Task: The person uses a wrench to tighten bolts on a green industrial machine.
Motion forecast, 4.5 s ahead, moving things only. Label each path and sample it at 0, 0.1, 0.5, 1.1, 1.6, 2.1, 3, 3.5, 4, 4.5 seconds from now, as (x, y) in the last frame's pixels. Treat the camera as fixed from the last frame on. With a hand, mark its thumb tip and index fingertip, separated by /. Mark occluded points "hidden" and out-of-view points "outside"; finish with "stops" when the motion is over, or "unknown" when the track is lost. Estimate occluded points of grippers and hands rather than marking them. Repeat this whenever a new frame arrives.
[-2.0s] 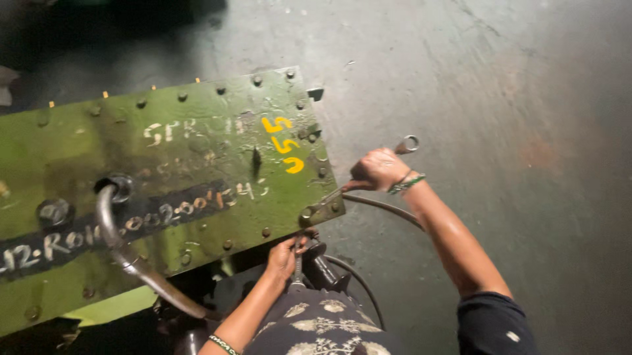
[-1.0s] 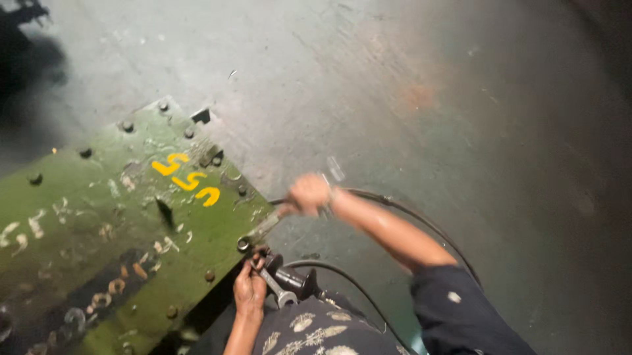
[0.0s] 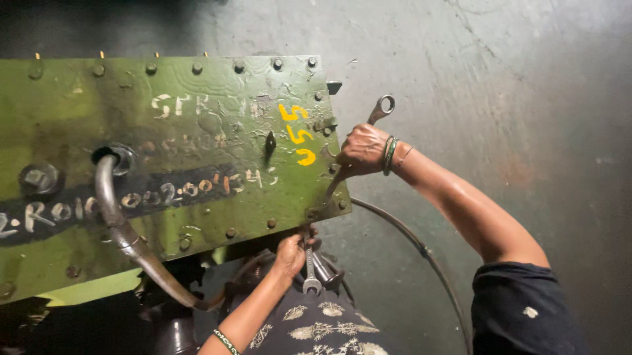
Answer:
long ring wrench: (349, 160) (347, 158) (357, 177) (359, 226) (350, 189) (333, 152) (340, 269) (351, 167) (351, 250) (364, 182)
short open-end wrench: (310, 264) (309, 262) (304, 259) (302, 260) (303, 265) (303, 262) (325, 258) (305, 259) (304, 261) (308, 257)
right hand: (342, 178)/(355, 162) (339, 173)/(353, 161) (348, 186)/(375, 175) (369, 220)/(358, 226) (310, 221)/(318, 211) (313, 208)/(319, 195) (321, 222)/(320, 224) (320, 204)/(329, 198) (316, 228)/(321, 229) (320, 210)/(336, 202)

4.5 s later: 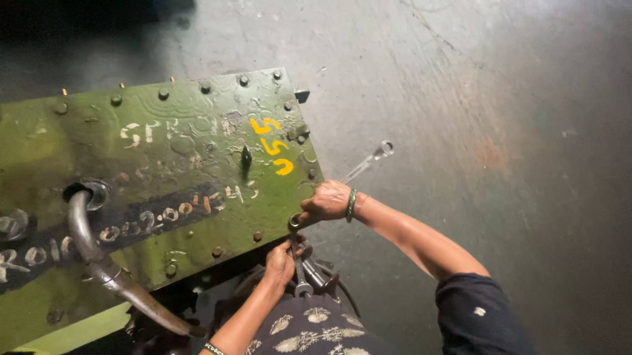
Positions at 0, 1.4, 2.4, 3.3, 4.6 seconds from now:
long ring wrench: (342, 184) (331, 171) (326, 246) (347, 235) (316, 269)
left hand: (290, 237)/(296, 232) (291, 225)/(298, 229) (270, 222)/(286, 221) (285, 244)/(292, 239) (284, 221)/(296, 231)
right hand: (303, 217)/(318, 208) (305, 218)/(312, 207) (318, 224)/(318, 225) (305, 229)/(313, 226) (302, 247)/(305, 247)

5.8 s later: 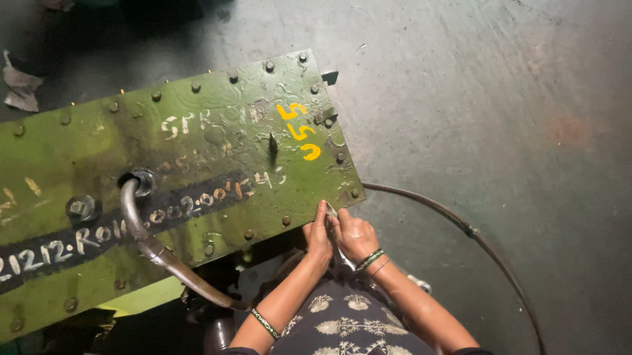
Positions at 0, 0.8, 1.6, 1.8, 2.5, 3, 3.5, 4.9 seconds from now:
long ring wrench: (375, 248) (379, 173) (382, 197) (369, 246) (377, 179) (385, 199) (376, 250) (380, 239)
short open-end wrench: (338, 252) (333, 250) (335, 257) (335, 259) (334, 257) (338, 257) (337, 263) (335, 267)
right hand: (332, 218)/(342, 219) (333, 207)/(342, 194) (359, 205)/(379, 201) (354, 240)/(366, 244) (363, 183)/(377, 181) (366, 191)/(373, 192) (365, 242)/(379, 254) (364, 232)/(374, 239)

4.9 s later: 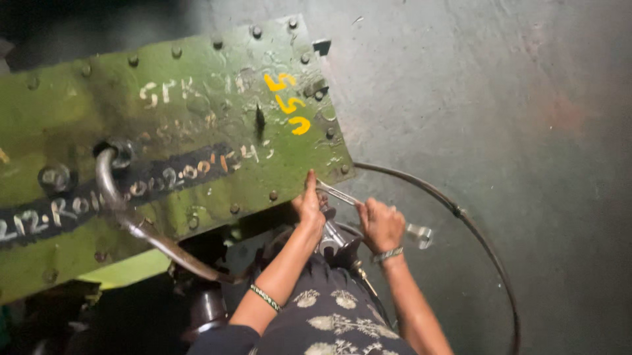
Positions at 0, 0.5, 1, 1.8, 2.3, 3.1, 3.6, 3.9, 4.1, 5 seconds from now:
long ring wrench: (371, 210) (381, 169) (378, 180) (378, 204) (370, 141) (377, 153) (385, 178) (380, 179) (378, 197) (386, 172)
short open-end wrench: (326, 237) (323, 224) (325, 229) (324, 226) (326, 233) (328, 232) (334, 241) (326, 235) (327, 235) (323, 230)
left hand: (312, 170)/(313, 179) (303, 173)/(310, 177) (310, 170)/(309, 175) (294, 171)/(309, 177) (310, 170)/(310, 175) (309, 167)/(307, 171) (311, 170)/(301, 170) (307, 165)/(311, 175) (309, 167)/(311, 174) (292, 174)/(313, 185)
right hand: (356, 202)/(365, 210) (364, 168)/(387, 174) (356, 183)/(378, 184) (369, 201)/(387, 211) (358, 148)/(376, 142) (373, 165)/(389, 155) (371, 182)/(399, 182) (367, 190)/(394, 192) (365, 199)/(393, 208) (382, 178)/(408, 176)

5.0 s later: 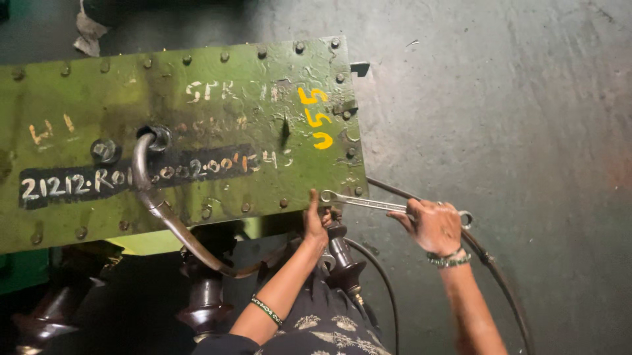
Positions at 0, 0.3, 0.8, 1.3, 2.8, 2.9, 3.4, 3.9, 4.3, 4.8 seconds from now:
long ring wrench: (395, 208) (390, 189) (391, 217) (381, 234) (337, 170) (338, 166) (334, 253) (341, 174) (346, 193) (346, 189)
short open-end wrench: (326, 251) (327, 255) (328, 258) (328, 260) (296, 243) (303, 243) (316, 243) (293, 250) (297, 253) (298, 246)
left hand: (307, 191)/(326, 206) (326, 192)/(324, 195) (324, 192)/(320, 192) (323, 188)/(325, 198) (291, 214)/(296, 215) (297, 212)/(306, 211) (300, 214)/(305, 214) (293, 198)/(295, 199) (291, 198)/(296, 204) (272, 198)/(291, 200)
right hand: (390, 213)/(417, 217) (387, 197)/(406, 190) (382, 221)/(404, 222) (376, 235)/(393, 246) (335, 174)/(352, 165) (338, 172)/(351, 162) (338, 259)/(344, 266) (338, 173)/(367, 170) (296, 202)/(310, 199) (297, 199)/(317, 198)

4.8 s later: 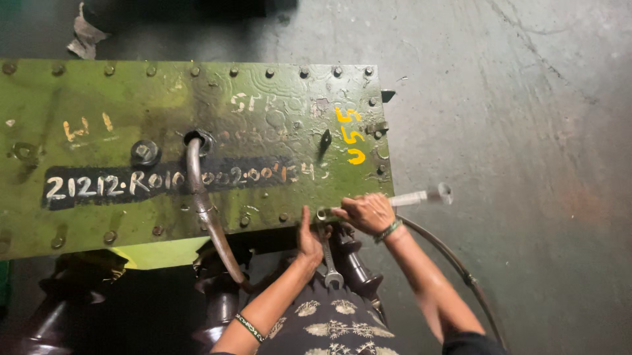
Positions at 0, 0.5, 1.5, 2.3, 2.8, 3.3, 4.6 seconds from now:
long ring wrench: (383, 203) (374, 180) (355, 162) (371, 256) (366, 180) (381, 247) (364, 174)
left hand: (304, 211)/(321, 214) (321, 208)/(319, 209) (317, 213)/(316, 218) (319, 214)/(323, 223) (318, 215)/(323, 220) (318, 209)/(321, 217) (313, 215)/(316, 215)
right hand: (335, 211)/(353, 211) (333, 211)/(348, 203) (332, 201)/(333, 191) (338, 234)/(344, 236) (335, 216)/(344, 205) (338, 228)/(351, 231) (334, 208)/(344, 199)

